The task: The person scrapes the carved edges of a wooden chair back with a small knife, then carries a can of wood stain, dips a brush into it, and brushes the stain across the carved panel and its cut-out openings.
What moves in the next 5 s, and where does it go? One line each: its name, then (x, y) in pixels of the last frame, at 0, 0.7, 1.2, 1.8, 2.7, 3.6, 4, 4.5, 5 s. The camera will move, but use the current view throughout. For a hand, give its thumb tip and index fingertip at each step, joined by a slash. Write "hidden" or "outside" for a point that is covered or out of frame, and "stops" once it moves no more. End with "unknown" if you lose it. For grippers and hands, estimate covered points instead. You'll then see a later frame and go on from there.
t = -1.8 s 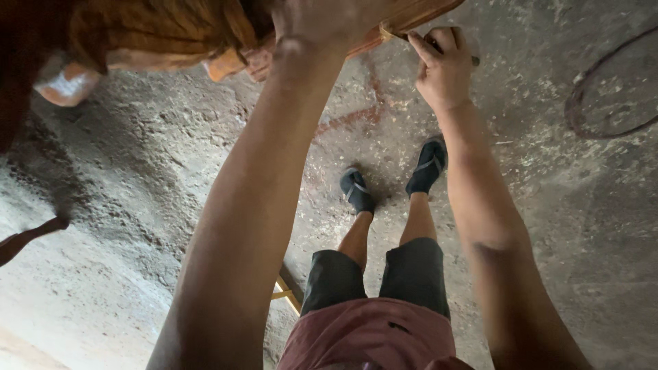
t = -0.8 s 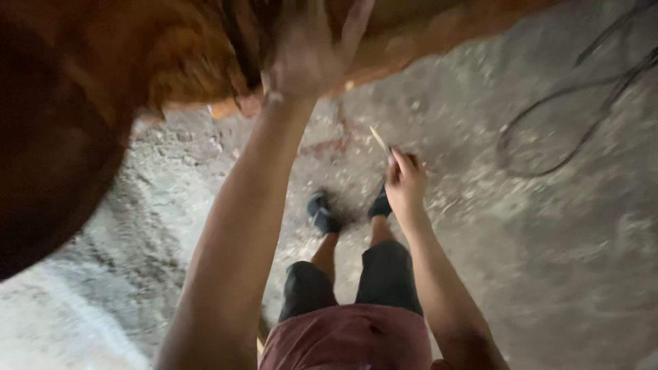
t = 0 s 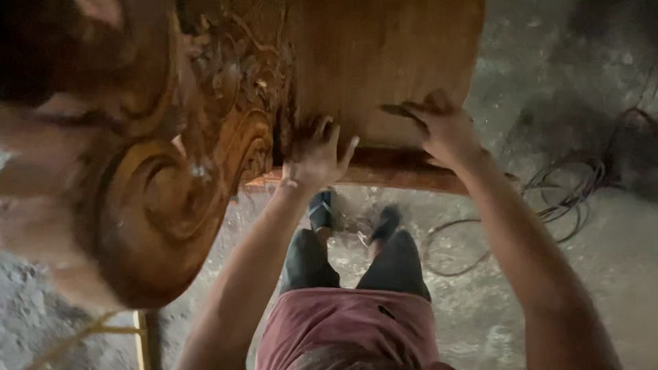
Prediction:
small knife with dark handle: (406, 113) (403, 119) hidden hidden (368, 131) (377, 219) (268, 242) (180, 190) (171, 146)
left hand: (354, 137)/(334, 125) (344, 139)/(319, 126) (330, 133)/(304, 112) (331, 131)/(303, 113) (337, 134)/(305, 109) (216, 283)/(213, 294) (158, 312)/(162, 328) (96, 273)/(101, 267) outside
right hand: (421, 120)/(408, 105) (413, 120)/(406, 117) (357, 107)/(336, 110) (364, 117)/(347, 108) (383, 124)/(356, 126) (394, 235)/(395, 221) (286, 251)/(280, 240) (183, 196)/(187, 187) (173, 153)/(175, 140)

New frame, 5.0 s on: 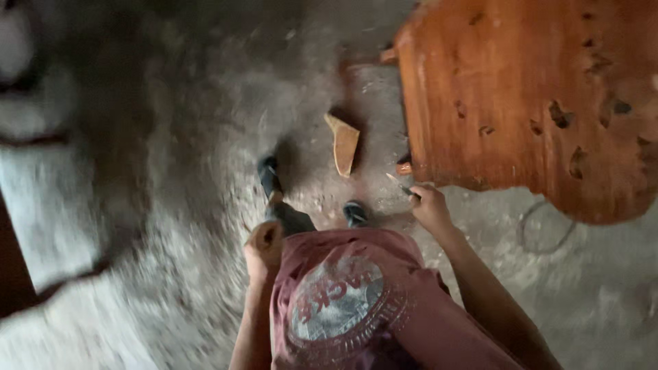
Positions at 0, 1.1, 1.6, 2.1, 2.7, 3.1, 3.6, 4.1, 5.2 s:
small knife with dark handle: (404, 188) (406, 164) (324, 145) (315, 148) (314, 163) (330, 184) (340, 132) hidden outside
angular wooden board: (344, 143) (344, 143) (344, 143) (348, 152) (337, 134) (336, 130) (372, 116) (405, 13) outside
left hand: (277, 226)/(273, 227) (285, 42)/(284, 37) (294, 80)/(303, 64) (324, 141)/(345, 122) (314, 128)/(317, 120) (279, 97)/(295, 85) (292, 57)/(325, 41) outside outside
right hand: (408, 192)/(406, 183) (404, 170)/(406, 166) (322, 151)/(325, 151) (307, 152)/(315, 152) (305, 170)/(312, 167) (309, 194)/(324, 190) (309, 135)/(330, 129) (345, 45)/(359, 12) outside

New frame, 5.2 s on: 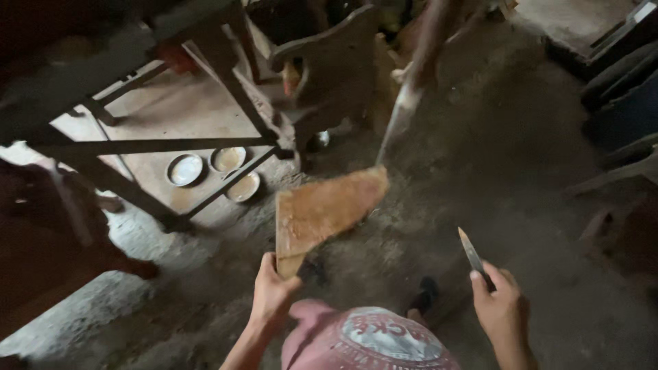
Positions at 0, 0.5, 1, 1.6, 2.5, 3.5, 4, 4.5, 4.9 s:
small knife with dark handle: (474, 258) (571, 173) (544, 98) outside outside hidden hidden outside outside
angular wooden board: (324, 211) (469, 124) (380, 92) (302, 24) (285, 46) stops
small bottle with orange base: (291, 77) (291, 77) (291, 77) (291, 77) (291, 77) (291, 77) (255, 94) (300, 22) (313, 30)
left hand: (297, 278)/(288, 259) (459, 186)/(442, 177) (409, 113)/(399, 117) (326, 15)/(332, 22) outside (241, 99)/(241, 108) (254, 113)/(256, 122) (322, 40)/(288, 38) (306, 32)/(297, 27)
right hand: (475, 275)/(483, 264) (571, 184)/(578, 177) (550, 111)/(550, 103) outside outside unknown

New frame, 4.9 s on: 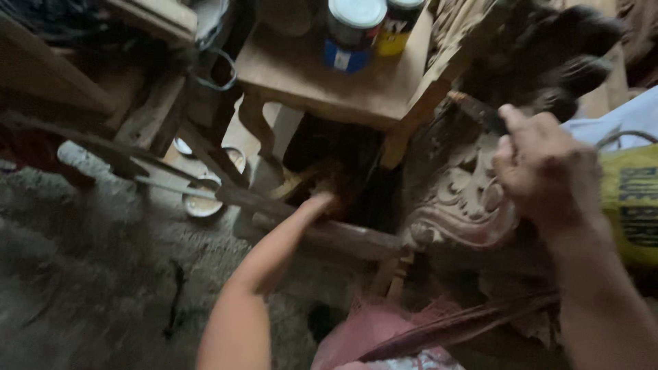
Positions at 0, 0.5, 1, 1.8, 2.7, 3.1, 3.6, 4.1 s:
small knife with dark handle: (483, 113) (487, 111) (488, 110) (483, 100) hidden hidden outside outside
blue and black can: (352, 33) (355, 20) (374, 53) (374, 53) (374, 53) (374, 53) hidden hidden
small yellow can of wood stain: hidden outside outside (310, 12) outside outside outside outside
left hand: (347, 185)/(345, 172) (380, 32)/outside (365, 14)/outside (340, 3)/outside outside outside outside outside
right hand: (509, 142)/(508, 109) (505, 135)/(505, 103) (508, 137)/(508, 104) (501, 126)/(503, 92) (451, 100)/(457, 91) unknown

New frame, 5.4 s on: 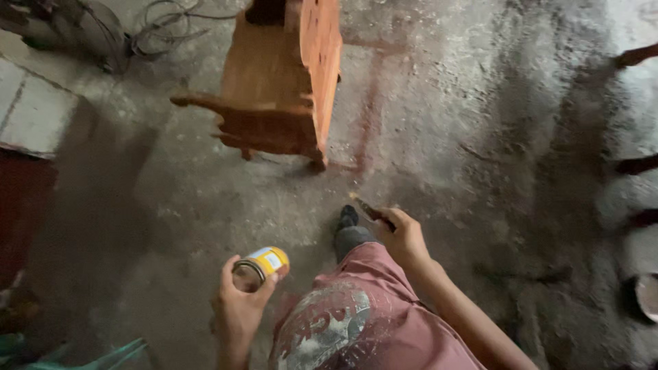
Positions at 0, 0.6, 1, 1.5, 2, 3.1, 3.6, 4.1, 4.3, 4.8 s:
small knife with dark handle: (371, 211) (436, 86) (539, 61) (589, 19) outside hidden outside outside outside outside
small yellow can of wood stain: (261, 268) (358, 114) (419, 35) outside outside outside outside stops
left hand: (273, 277)/(235, 259) (365, 122)/(342, 100) (428, 40)/(405, 23) outside outside outside outside outside outside outside
right hand: (381, 220)/(379, 210) (443, 93)/(445, 88) (538, 65)/(538, 66) (586, 14)/(586, 24) outside unknown

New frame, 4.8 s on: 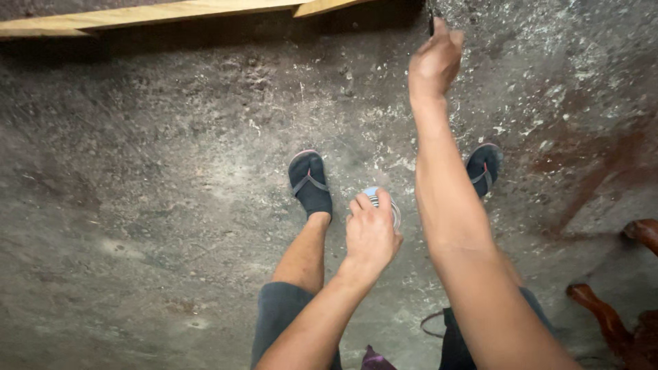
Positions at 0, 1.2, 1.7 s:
small knife with dark handle: (432, 23) (421, 17) (416, 5)
left hand: (394, 232)/(380, 185) (394, 225)/(379, 177) (395, 214)/(383, 169)
right hand: (436, 16)/outside (415, 6)/outside (407, 11)/outside

